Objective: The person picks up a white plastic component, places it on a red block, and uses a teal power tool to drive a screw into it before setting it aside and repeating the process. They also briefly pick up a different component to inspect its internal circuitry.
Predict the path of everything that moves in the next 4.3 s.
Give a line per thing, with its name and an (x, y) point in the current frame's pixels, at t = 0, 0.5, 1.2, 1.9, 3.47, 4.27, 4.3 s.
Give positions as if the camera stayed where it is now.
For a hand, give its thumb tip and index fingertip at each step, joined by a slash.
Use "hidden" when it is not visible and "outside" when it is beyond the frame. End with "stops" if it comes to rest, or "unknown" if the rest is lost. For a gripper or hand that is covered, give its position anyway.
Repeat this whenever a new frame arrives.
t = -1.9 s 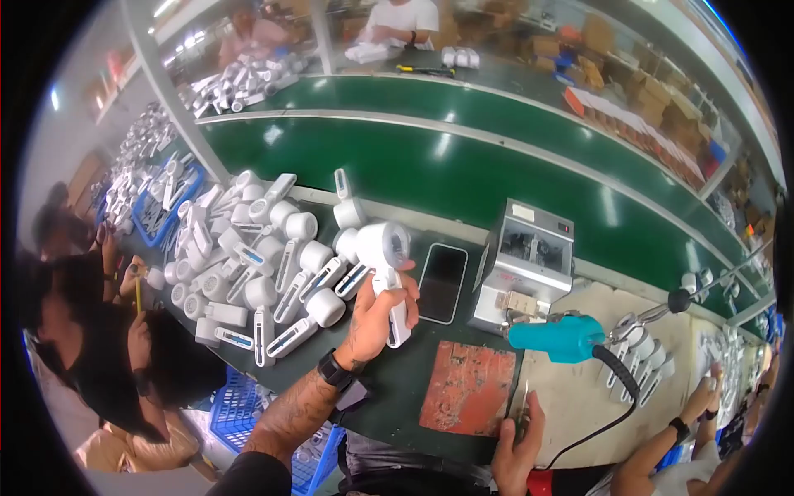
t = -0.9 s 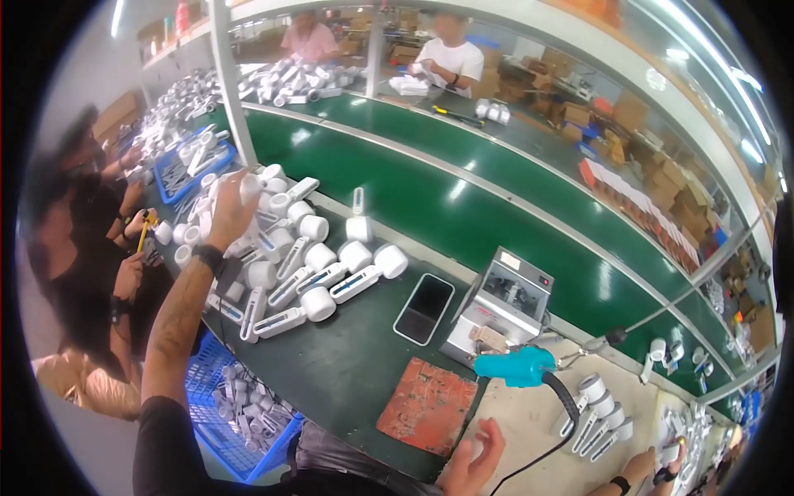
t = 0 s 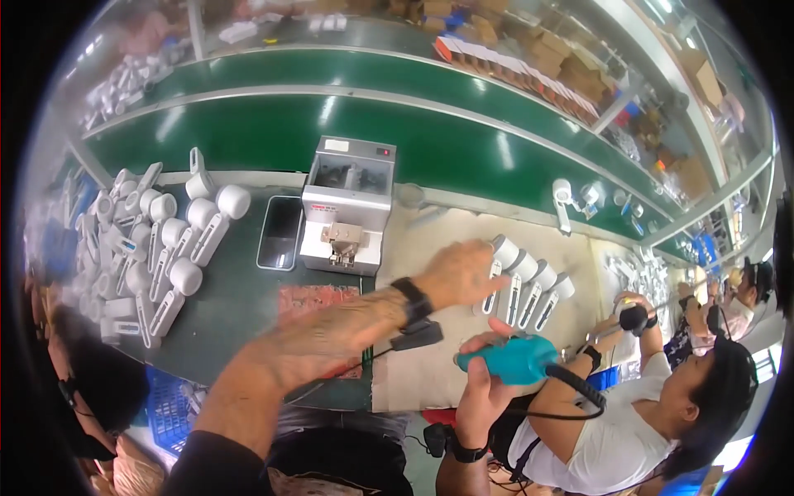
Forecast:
teal electric screwdriver: (511, 360) (510, 365) (380, 210) (381, 260) (384, 284) (404, 301) (402, 299)
white handheld fan: (499, 263) (475, 279) (369, 320) (367, 318) (370, 316) (362, 325) (365, 324)
left hand: (501, 282)/(491, 259) (462, 290)/(456, 271) (349, 332)/(354, 299) (345, 328)/(347, 295) (342, 325)/(345, 297) (346, 330)/(353, 302) (347, 330)/(355, 303)
right hand: (470, 357)/(491, 323) (479, 360)/(483, 340) (363, 205)/(360, 199) (365, 267)/(374, 243) (382, 289)/(378, 257) (379, 312)/(381, 298) (382, 315)/(381, 296)

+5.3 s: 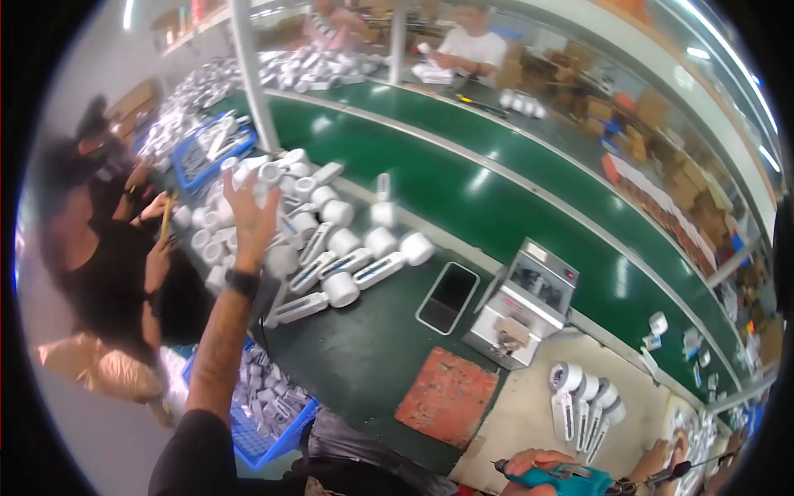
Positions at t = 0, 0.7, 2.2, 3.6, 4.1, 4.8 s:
teal electric screwdriver: (558, 480) outside (569, 450) (574, 377) (566, 373) (570, 339)
white handheld fan: (564, 391) (568, 383) (499, 401) (492, 396) stops
left hand: (270, 191)/(256, 172) (564, 422)/(576, 399) (483, 403)/(494, 387) (479, 404)/(489, 381) stops
right hand: (548, 470)/(530, 460) outside/(544, 481) (556, 453)/(550, 423) (557, 371)/(549, 354) (547, 366)/(539, 364) (559, 331)/(547, 325)

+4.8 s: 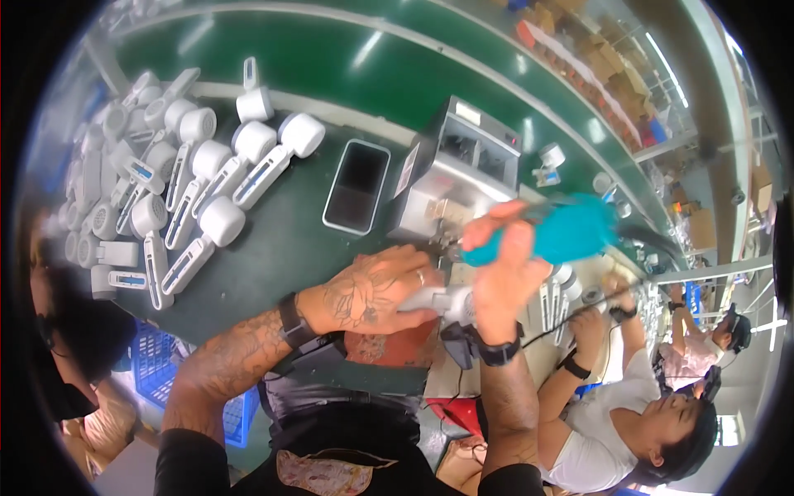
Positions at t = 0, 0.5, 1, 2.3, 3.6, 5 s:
teal electric screwdriver: (546, 234) (552, 320) (539, 320) (562, 293) (546, 299) (558, 376)
left hand: (429, 312)/(438, 284) (428, 308)/(435, 286) (433, 316)/(447, 287) (143, 98)/(115, 77) (345, 161)/(338, 138) (530, 289)/(544, 266)
right hand: (535, 227)/(507, 213) (547, 328)/(513, 281) (517, 317)/(499, 304) (558, 288)/(551, 257) (530, 293)/(528, 260) (545, 374)/(549, 339)

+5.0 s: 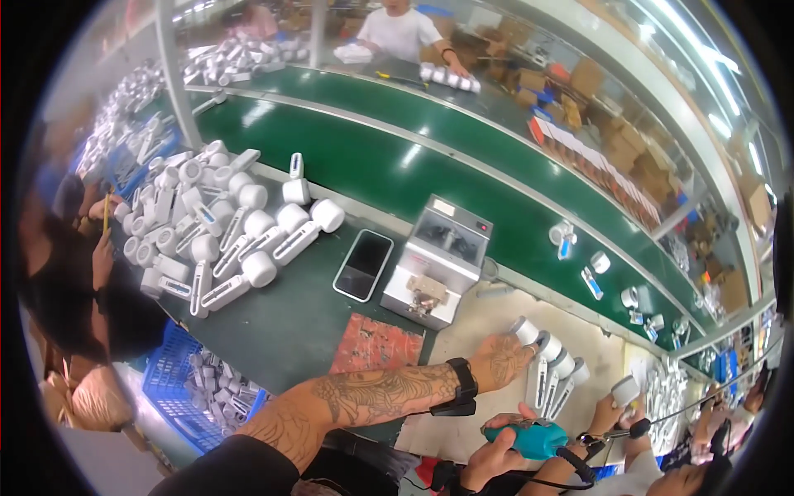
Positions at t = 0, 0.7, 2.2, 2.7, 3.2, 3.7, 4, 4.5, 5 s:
teal electric screwdriver: (528, 438) (531, 409) (493, 331) (485, 320) (490, 283) (493, 352) (483, 352) (522, 364) (546, 364)
white handheld fan: (522, 337) (443, 367) (422, 357) (420, 357) (423, 357) (425, 354) (421, 354) (427, 373) (234, 207)
left hand: (521, 368)/(534, 345) (422, 380)/(432, 363) (409, 368)/(416, 342) (409, 365)/(415, 342) (405, 362)/(420, 346) (408, 362)/(417, 342) (404, 363)/(420, 341) (412, 374)/(429, 354) (229, 239)/(230, 228)
right hand: (509, 431)/(525, 405) (527, 408)/(519, 373) (471, 324)/(467, 313) (466, 314)/(460, 315) (462, 270)/(457, 269) (477, 351)/(471, 330) (459, 349)/(458, 338) (504, 357)/(489, 343) (538, 350)/(538, 333)

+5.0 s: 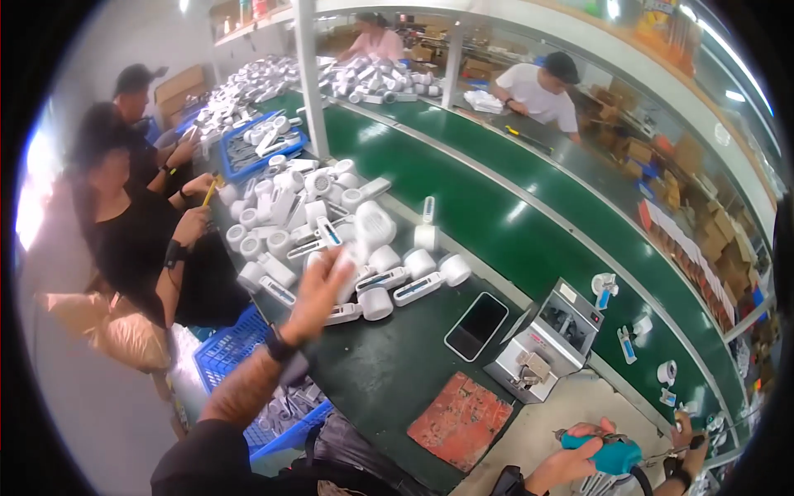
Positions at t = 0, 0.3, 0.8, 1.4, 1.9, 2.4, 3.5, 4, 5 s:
teal electric screwdriver: (604, 451) (594, 449) (585, 447) outside outside (570, 495) (583, 377) (576, 426) (605, 406)
white handheld fan: (365, 239) (282, 176) hidden hidden hidden hidden hidden hidden hidden
white handheld fan: (602, 438) (602, 438) (602, 438) (602, 438) (602, 438) (558, 449) (497, 426) stops
left hand: (349, 266)/(350, 255) (284, 186)/(274, 178) (356, 205)/(362, 193) (565, 439)/(560, 428) (597, 465)/(581, 445) (538, 454)/(543, 439) (482, 436)/(497, 415) stops
right hand: (603, 438)/(605, 422) (588, 439)/(591, 418) (573, 439)/(581, 418) outside/(552, 469) outside/(543, 495) (555, 483)/(564, 468) (561, 360)/(552, 361) (563, 423)/(556, 404) (598, 400)/(586, 386)

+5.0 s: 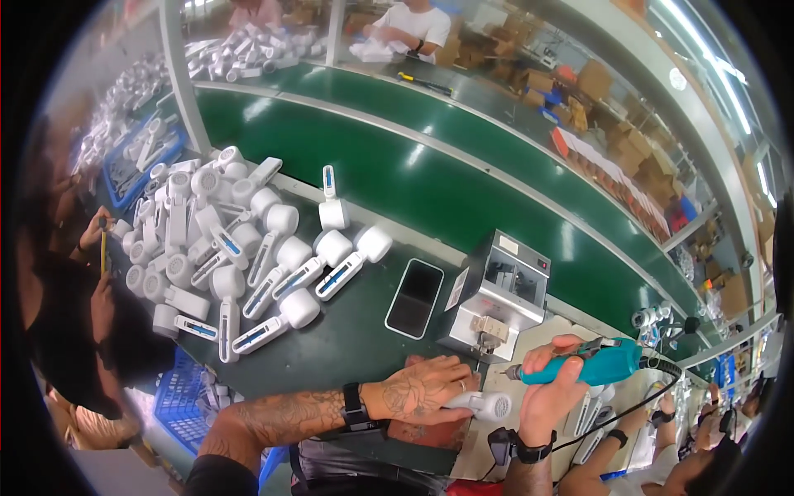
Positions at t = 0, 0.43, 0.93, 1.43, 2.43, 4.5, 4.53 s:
teal electric screwdriver: (586, 363) (576, 333) (559, 331) (561, 410) (610, 437) (553, 439) (559, 452)
white handheld fan: (478, 404) (474, 400) (476, 402) (476, 398) (448, 428) hidden hidden
left hand: (467, 412)/(472, 388) (463, 411)/(474, 384) (462, 415)/(475, 386) (461, 407)/(472, 384) (418, 429)/(429, 409) (547, 449)/(569, 401) (549, 422)/(562, 385)
right hand: (579, 362)/(558, 344) (559, 325)/(542, 314) (531, 321)/(518, 318) (557, 416)/(537, 386) (626, 433)/(608, 407) (530, 435)/(536, 406) (531, 447)/(536, 418)

